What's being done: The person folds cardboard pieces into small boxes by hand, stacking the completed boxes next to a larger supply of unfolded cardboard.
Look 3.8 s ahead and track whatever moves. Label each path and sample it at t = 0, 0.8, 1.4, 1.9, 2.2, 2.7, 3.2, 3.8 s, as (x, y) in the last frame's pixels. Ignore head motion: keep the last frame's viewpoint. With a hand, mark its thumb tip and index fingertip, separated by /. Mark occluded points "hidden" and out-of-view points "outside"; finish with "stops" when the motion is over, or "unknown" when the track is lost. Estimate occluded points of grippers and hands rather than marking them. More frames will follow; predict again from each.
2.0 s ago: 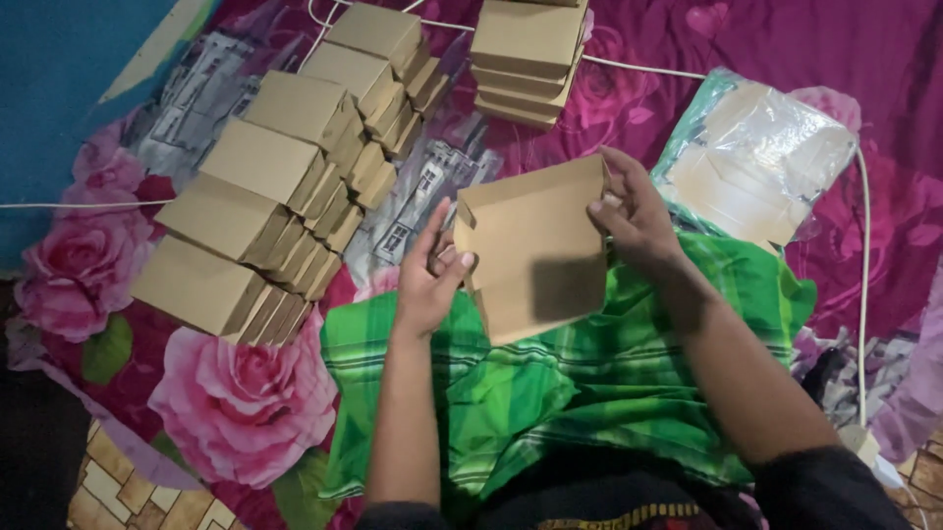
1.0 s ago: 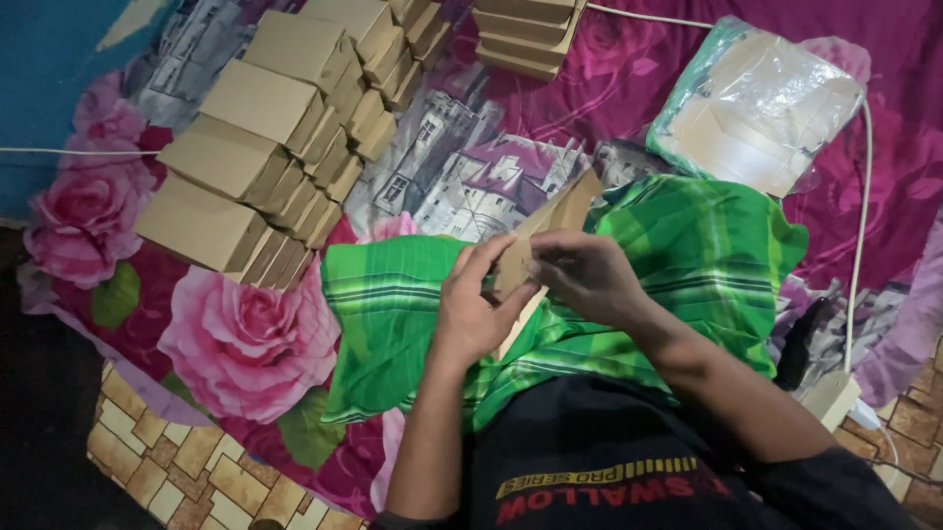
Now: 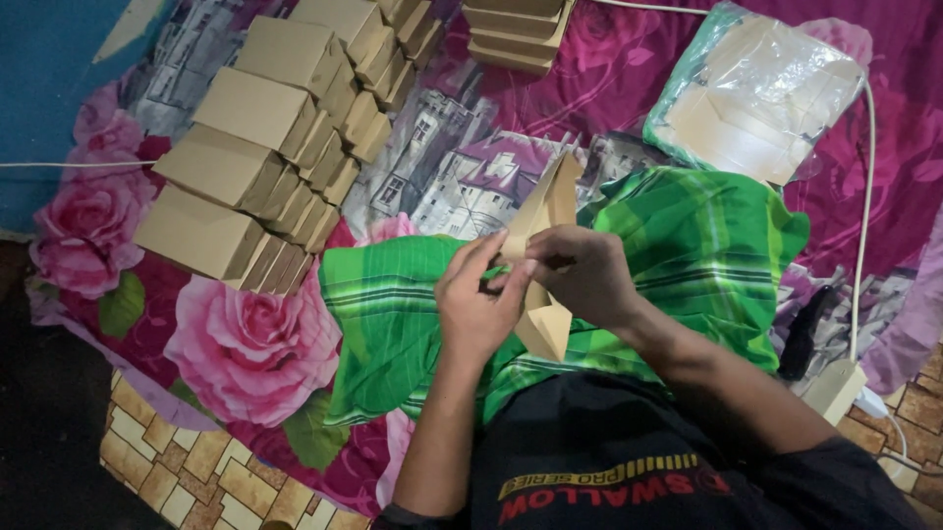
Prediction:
brown cardboard box: (545, 243) (532, 252) (531, 256) (535, 252) (534, 252) (537, 238) (538, 225) (536, 214)
left hand: (525, 262)/(502, 231) (507, 253)/(486, 239) (501, 266)/(486, 238) (492, 260)/(487, 243) (490, 256)/(485, 240) (492, 261)/(487, 243) (495, 262)/(489, 247) (496, 256)/(497, 242)
right hand: (529, 265)/(528, 254) (506, 291)/(501, 258) (507, 269)/(498, 267) (503, 261)/(498, 258) (499, 258)/(494, 256) (490, 254)/(495, 258) (497, 255)/(510, 259) (485, 261)/(496, 256)

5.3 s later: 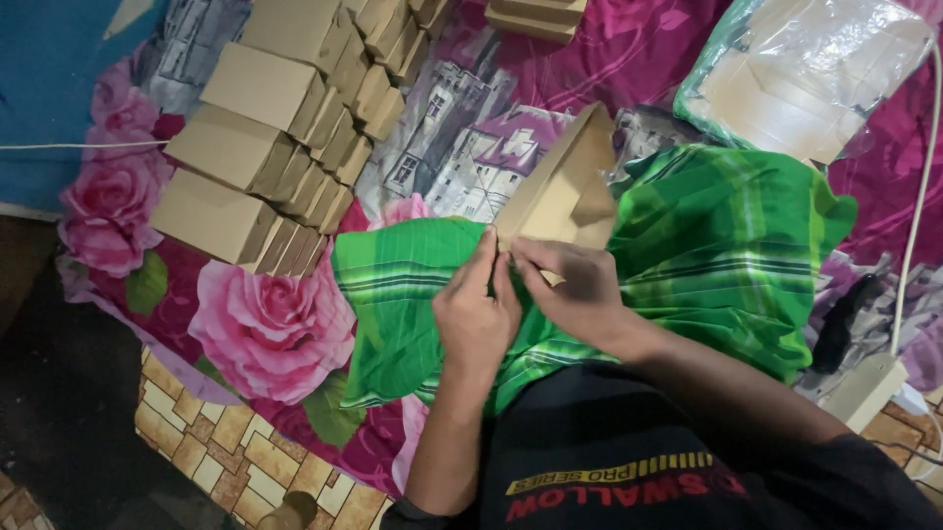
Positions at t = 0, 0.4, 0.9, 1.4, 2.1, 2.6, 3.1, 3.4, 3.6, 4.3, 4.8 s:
brown cardboard box: (560, 199) (562, 204) (565, 199) (566, 204) (556, 172) (572, 213) (543, 174) (549, 174) (592, 169) (608, 155) (615, 149)
left hand: (501, 252)/(494, 229) (503, 258)/(482, 234) (504, 247)/(494, 244) (500, 249)/(497, 245) (457, 225)/(446, 197) (513, 282)/(518, 260) (536, 277)/(516, 260) (535, 275)/(510, 256) (521, 265)/(498, 258) (509, 265)/(494, 253) (507, 254)/(497, 240)
right hand: (521, 261)/(513, 246) (518, 269)/(505, 248) (523, 262)/(514, 243) (519, 257)/(523, 244) (547, 281)/(559, 283) (533, 236)/(545, 246) (523, 247)/(526, 243) (516, 257)/(515, 249) (521, 259)/(525, 249) (522, 248)/(525, 243) (522, 242)/(529, 229)

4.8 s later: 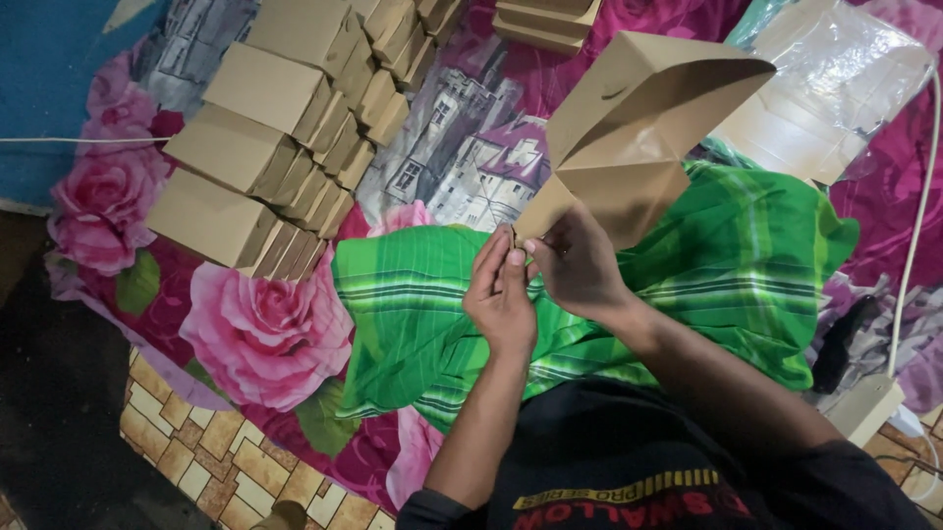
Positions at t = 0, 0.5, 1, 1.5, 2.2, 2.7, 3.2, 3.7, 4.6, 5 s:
brown cardboard box: (626, 150) (644, 156) (634, 149) (612, 159) (601, 183) (611, 188) (506, 191) (530, 145) stops
left hand: (515, 252)/(506, 238) (518, 256)/(506, 242) (523, 259)/(504, 246) (520, 256)/(491, 235) (514, 260)/(518, 249) (539, 261)/(535, 254) (433, 210)/(429, 209) (459, 172)/(455, 171) (501, 203)/(489, 191) (496, 203)/(478, 184)
right hand: (530, 240)/(538, 228) (522, 249)/(558, 200) (519, 258)/(560, 200) (537, 259)/(544, 241) (523, 245)/(535, 237) (529, 242)/(553, 225) (612, 203)/(632, 179) (542, 173)/(597, 110) (566, 185)/(579, 155) (562, 193)/(584, 146)

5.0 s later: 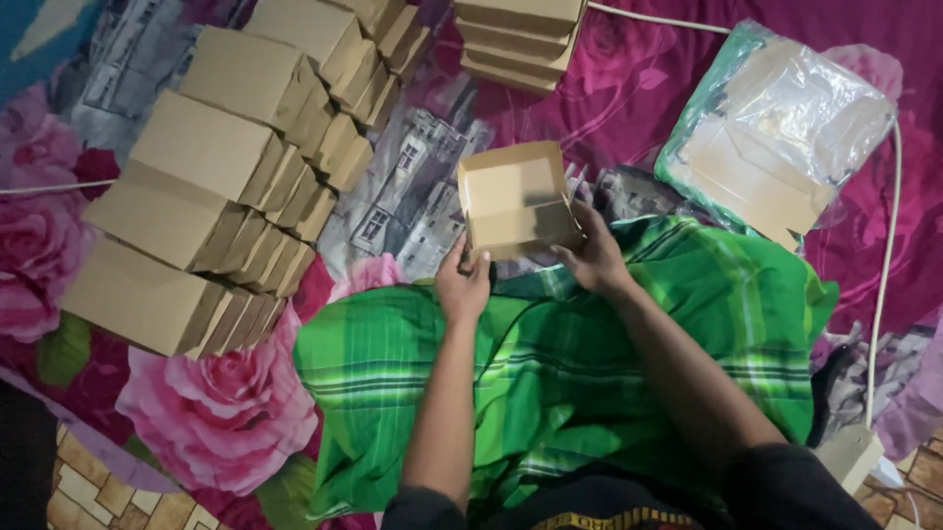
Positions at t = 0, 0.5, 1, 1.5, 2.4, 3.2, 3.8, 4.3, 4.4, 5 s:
brown cardboard box: (517, 200) (513, 216) (518, 231) (523, 234) (520, 245) (523, 267) (530, 92) outside outside outside
left hand: (485, 256)/(464, 235) (461, 243)/(450, 219) (484, 246)/(474, 224) (484, 251)/(471, 228) (478, 254)/(449, 225) (463, 245)/(463, 237) (435, 229)/(417, 220) (517, 252)/(497, 227) (518, 250)/(501, 227) (511, 275)/(495, 262)
right hand: (554, 246)/(575, 198) (581, 218)/(573, 185) (572, 220)/(568, 201) (577, 222)/(571, 206) (562, 234)/(557, 207) (555, 240)/(553, 217) (594, 101)/(607, 74) outside outside (656, 80)/(647, 78)

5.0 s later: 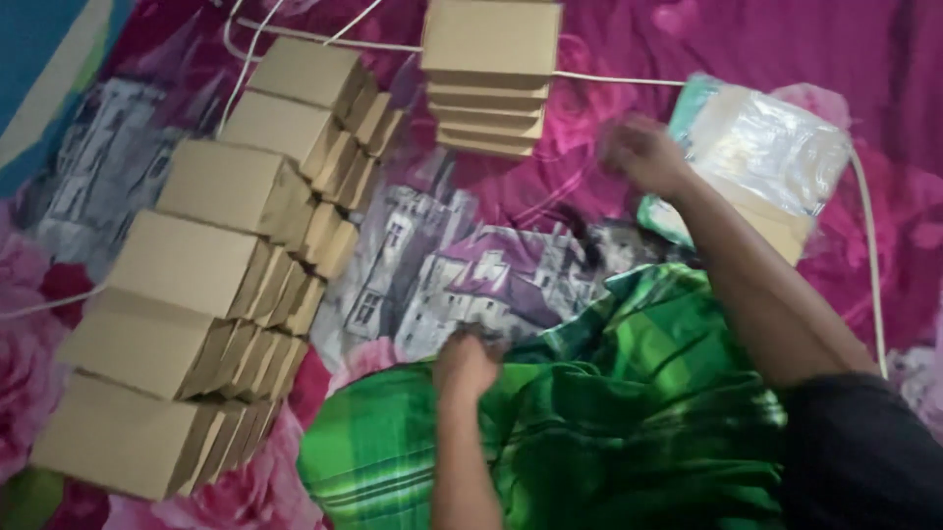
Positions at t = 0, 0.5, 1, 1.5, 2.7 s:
flat die-cut cardboard sheet: (763, 171) (763, 171) (763, 171) (758, 168) (602, 175)
left hand: (501, 349)/(482, 335) (374, 410)/(378, 426) (563, 372)/(550, 312) (573, 406)/(580, 369) (479, 316)/(446, 272)
right hand: (610, 147)/(602, 145) (754, 274)/(738, 260) (736, 245)/(736, 229) (740, 245)/(729, 226) (731, 170)/(716, 149)

